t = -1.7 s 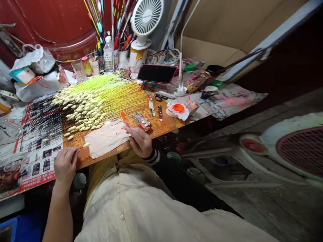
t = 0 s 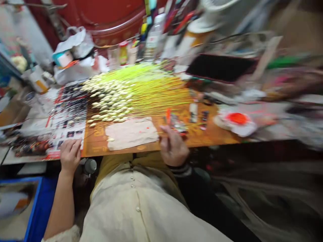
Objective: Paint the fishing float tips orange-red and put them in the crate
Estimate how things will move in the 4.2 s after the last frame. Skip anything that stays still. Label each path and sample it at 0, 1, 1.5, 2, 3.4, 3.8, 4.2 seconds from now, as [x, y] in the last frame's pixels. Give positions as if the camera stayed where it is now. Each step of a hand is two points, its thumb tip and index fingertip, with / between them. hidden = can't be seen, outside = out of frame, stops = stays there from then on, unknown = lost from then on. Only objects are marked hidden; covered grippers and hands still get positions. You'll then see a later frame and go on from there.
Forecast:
paintbrush with orange tip: [169, 128] [202, 130] [313, 107] [299, 103] [312, 116] outside [322, 115]
fishing float with cream body and thin yellow tip: [111, 140] [113, 132] [114, 131] stops
left hand: [81, 147]/[85, 138] [149, 128]/[152, 123] stops
right hand: [164, 140]/[165, 127] [202, 136]/[205, 119] outside/[310, 109] [285, 99]/[265, 106] [312, 112]/[290, 113] outside/[307, 112] outside/[297, 111]

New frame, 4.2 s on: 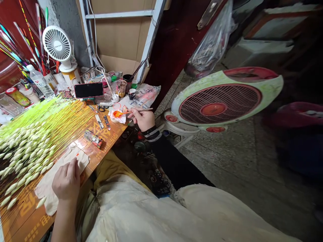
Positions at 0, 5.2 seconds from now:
paintbrush with orange tip: [133, 112] [113, 145]
right hand: [132, 108]/[128, 112] [113, 146]/[108, 144]

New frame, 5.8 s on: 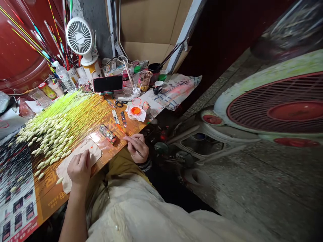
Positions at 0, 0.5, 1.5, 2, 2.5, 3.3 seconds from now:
paintbrush with orange tip: [129, 138] [127, 141] [122, 151] [118, 150] stops
right hand: [129, 143]/[126, 137] [128, 144]/[125, 140] [124, 154]/[119, 151] [121, 154]/[115, 151] stops

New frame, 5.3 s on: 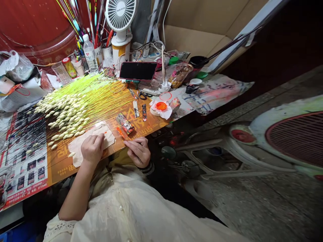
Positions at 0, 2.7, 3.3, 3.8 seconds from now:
paintbrush with orange tip: [126, 141] [120, 148] [113, 149] [112, 149]
left hand: [103, 139]/[104, 135] [94, 145]/[95, 141] [88, 150]/[88, 146] [87, 151]/[88, 146]
right hand: [129, 148]/[124, 143] [123, 155]/[118, 150] [118, 157]/[113, 153] [117, 158]/[111, 154]

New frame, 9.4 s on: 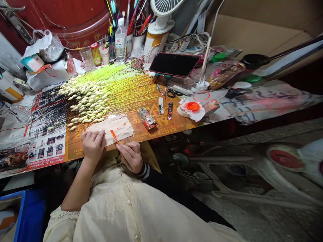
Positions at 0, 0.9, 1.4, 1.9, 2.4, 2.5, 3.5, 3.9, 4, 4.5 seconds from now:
paintbrush with orange tip: [118, 143] [117, 145] [112, 145] [112, 145] [113, 145] [114, 145] [108, 147] stops
left hand: [104, 135]/[105, 132] [98, 137]/[99, 133] [98, 138]/[99, 134] [98, 138]/[99, 134] [98, 138]/[99, 134] [98, 138]/[99, 134] [96, 140]/[98, 135] stops
right hand: [122, 153]/[118, 145] [122, 156]/[117, 149] [116, 155]/[111, 149] [117, 154]/[112, 148] [118, 154]/[113, 147] [118, 154]/[113, 148] [113, 156]/[106, 150] [112, 156]/[106, 150] [113, 156]/[106, 150] [114, 157]/[108, 152]

